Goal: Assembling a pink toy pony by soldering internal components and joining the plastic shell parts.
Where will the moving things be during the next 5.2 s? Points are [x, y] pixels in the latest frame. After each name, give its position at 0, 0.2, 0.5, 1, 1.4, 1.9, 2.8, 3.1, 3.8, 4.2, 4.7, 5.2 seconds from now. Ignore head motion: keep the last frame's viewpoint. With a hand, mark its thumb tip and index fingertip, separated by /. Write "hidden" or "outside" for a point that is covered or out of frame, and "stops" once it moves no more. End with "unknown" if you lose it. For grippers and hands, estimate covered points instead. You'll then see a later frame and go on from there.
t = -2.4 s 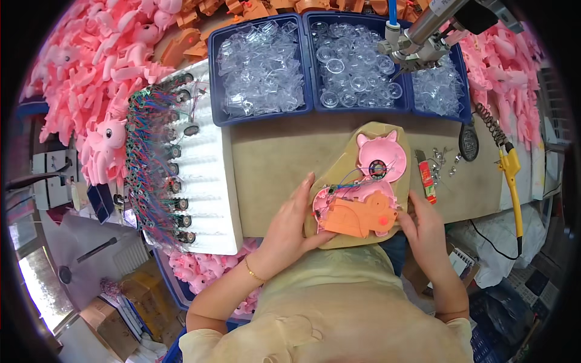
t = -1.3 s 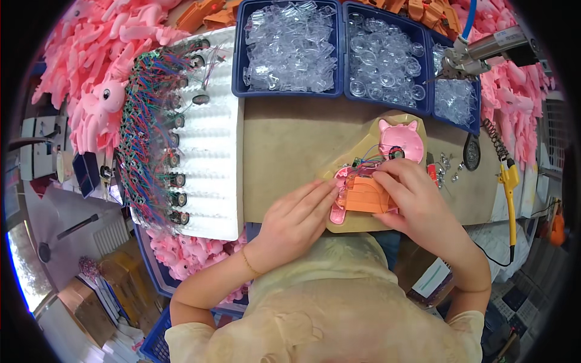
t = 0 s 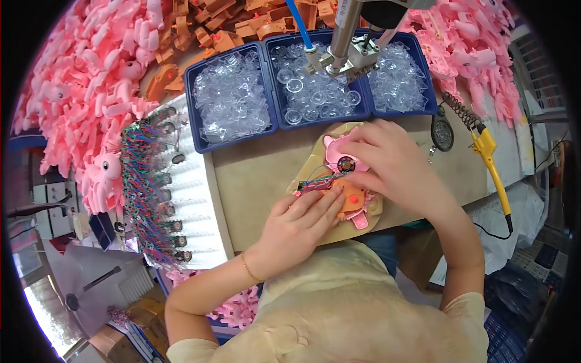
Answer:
multicolored wire harness with circuit board: [320, 181] [324, 181] [322, 189] [315, 205] [316, 203] [316, 206] [319, 206] [318, 207] hidden hidden hidden [318, 203]
pink pony shell half with rectangular opening: hidden hidden hidden hidden hidden hidden hidden hidden hidden [104, 103] [119, 88] [206, 187]
small clear plastic dome: hidden hidden hidden hidden hidden hidden hidden hidden hidden hidden [370, 159] [373, 203]
left hand: [331, 221]/[342, 197] [318, 216]/[325, 192] [330, 221]/[340, 202] [317, 233]/[325, 223] [333, 230]/[345, 217] [322, 242]/[337, 219] [324, 237]/[346, 217] [324, 240]/[343, 219] [338, 248]/[350, 224] [127, 102]/[114, 111] [102, 85]/[102, 84] [160, 185]/[175, 161]
right hand: [349, 179]/[348, 159] [344, 180]/[344, 170] [362, 242]/[356, 232] [380, 209]/[383, 201] [373, 234]/[374, 225] [370, 201]/[368, 191] [370, 205]/[371, 198] [376, 210]/[373, 201] [317, 130]/[311, 123] [308, 106]/[305, 101] [370, 169]/[366, 145] [370, 220]/[380, 201]

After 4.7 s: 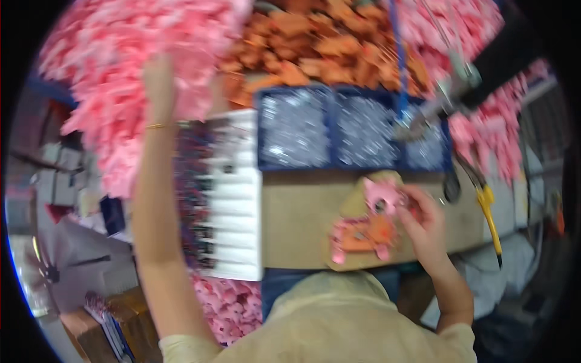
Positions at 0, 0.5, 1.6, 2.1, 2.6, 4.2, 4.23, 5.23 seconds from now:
pink pony shell half with rectangular opening: [186, 77] [271, 197] [320, 209] [312, 206] [313, 211] stops
small clear plastic dome: [402, 201] [397, 236] [394, 234] [394, 232] [395, 231] [418, 247] [416, 247] [406, 243]
left hand: [171, 66]/[171, 65] [227, 182]/[246, 165] [321, 248]/[313, 210] [311, 240]/[303, 204] [315, 239]/[311, 207] [316, 240]/[310, 213] [318, 241]/[311, 213] [314, 242]/[308, 215]
right hand: [401, 209]/[401, 190] [389, 252]/[400, 237] [393, 246]/[398, 232] [399, 246]/[398, 234] [403, 244]/[403, 235] [414, 252]/[408, 238] [412, 252]/[408, 239] [400, 257]/[404, 234]

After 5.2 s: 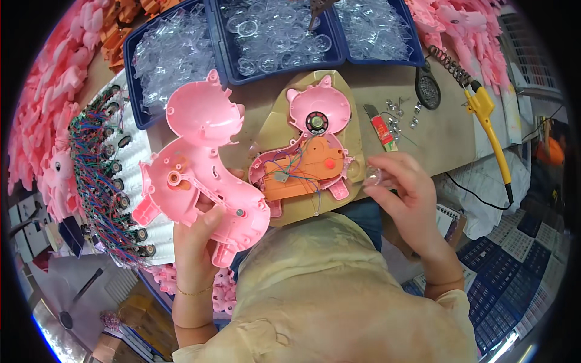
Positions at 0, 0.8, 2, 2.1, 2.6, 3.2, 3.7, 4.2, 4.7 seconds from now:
multicolored wire harness with circuit board: [285, 172] [285, 172] hidden hidden hidden hidden [302, 174] stops
pink pony shell half with rectangular opening: [204, 168] [210, 162] [278, 155] [283, 155] [286, 155] [283, 153] [275, 150] stops
small clear plastic dome: [372, 177] [356, 166] hidden hidden hidden hidden hidden hidden hidden
left hand: [220, 212]/[215, 170] [203, 190]/[205, 165] [281, 197]/[272, 178] [281, 195]/[271, 175] [286, 196]/[272, 175] [285, 193]/[273, 176] [258, 195]/[242, 182] [284, 194]/[279, 194] [291, 198]/[288, 195]
right hand: [368, 195]/[368, 162] [340, 208]/[321, 205] [301, 194]/[297, 180] [302, 196]/[301, 184] [302, 194]/[295, 182] [304, 194]/[304, 183] [310, 205]/[309, 201] [313, 205]/[312, 194] [318, 213]/[312, 205]

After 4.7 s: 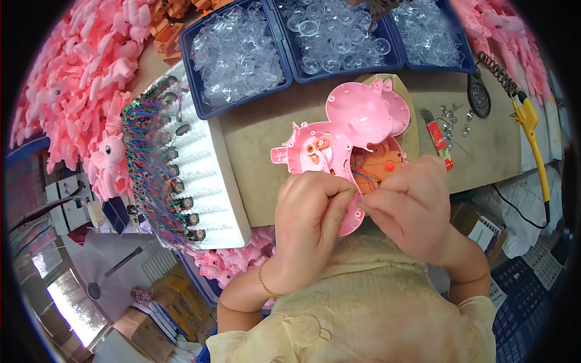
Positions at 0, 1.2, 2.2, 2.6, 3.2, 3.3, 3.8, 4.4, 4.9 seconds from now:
multicolored wire harness with circuit board: [360, 177] [351, 172] hidden hidden hidden hidden hidden hidden [347, 159]
pink pony shell half with rectangular opening: [336, 148] [336, 148] [342, 149] [336, 157] [337, 162] [337, 161] [347, 151] [366, 131] [398, 152]
left hand: [348, 196]/[345, 193] [292, 191]/[280, 184] [341, 191]/[325, 160] [343, 193]/[328, 170] [342, 195]/[327, 175] [345, 195]/[328, 175] [334, 191]/[329, 171] [328, 180]/[336, 139] [332, 173]/[330, 156]
right hand: [372, 213]/[367, 205] [363, 199]/[362, 191] [364, 195]/[360, 184] [358, 190]/[357, 178] [354, 191]/[362, 186] [354, 192]/[363, 188] [388, 180]/[394, 172] [431, 141]/[427, 111] [395, 182]/[363, 134]

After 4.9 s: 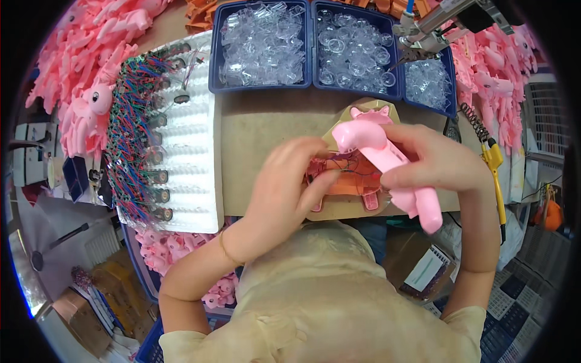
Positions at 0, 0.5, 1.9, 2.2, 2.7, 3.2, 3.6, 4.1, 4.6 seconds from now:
multicolored wire harness with circuit board: [340, 163] [355, 170] [339, 169] [327, 168] hidden hidden hidden hidden hidden
pink pony shell half with rectangular opening: [389, 163] [396, 162] [384, 163] [374, 161] [331, 160] [336, 156] [338, 157] stops
small clear plastic dome: [398, 186] [398, 186] [398, 186] [398, 186] [398, 186] [381, 182] [383, 180] [384, 184] [386, 188]
left hand: [330, 171]/[331, 155] [352, 162]/[348, 154] [340, 215]/[342, 180] [338, 218]/[340, 185] [322, 215]/[329, 191] [321, 211]/[345, 185] [327, 210]/[339, 194] [322, 211]/[349, 192] [323, 211]/[354, 192]
right hand: [387, 185]/[360, 145] [390, 180]/[366, 148] [379, 178]/[360, 152] [366, 175]/[364, 166] [384, 187]/[386, 175] [358, 209]/[367, 190] [359, 208]/[367, 190] [378, 195]/[384, 189] [386, 197]/[390, 186]

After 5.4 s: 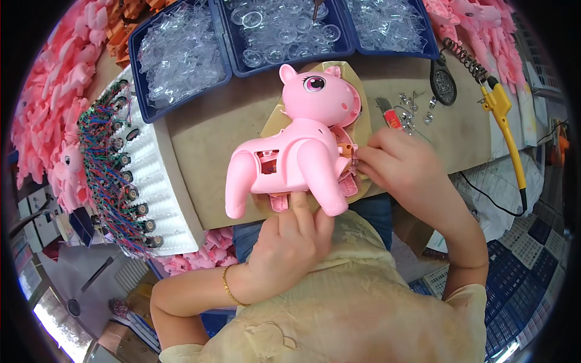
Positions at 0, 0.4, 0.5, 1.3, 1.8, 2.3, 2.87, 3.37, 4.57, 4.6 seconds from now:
pink pony shell half with rectangular opening: [296, 148] [300, 146] [302, 146] [302, 146] [296, 147] [299, 146] [298, 147] [303, 145] [344, 139] [340, 137]
small clear plastic dome: [357, 162] [360, 158] [361, 158] [376, 164] [386, 168] [358, 157] [388, 172] [363, 164] hidden hidden
left hand: [291, 204]/[322, 179] [298, 205]/[319, 183] [303, 209]/[319, 187] [301, 201]/[320, 181] [312, 204]/[306, 206] [312, 201]/[314, 189] [315, 203]/[306, 212] [307, 202]/[319, 183] [326, 203]/[345, 168] [324, 204]/[344, 168]
right hand: [368, 171]/[363, 153] [374, 175]/[361, 156] [374, 174]/[362, 154] [364, 164]/[370, 148] [384, 179]/[378, 158] [363, 164]/[367, 149] [383, 187]/[382, 157] [361, 181]/[373, 155] [340, 180]/[343, 113] [337, 177]/[335, 106]

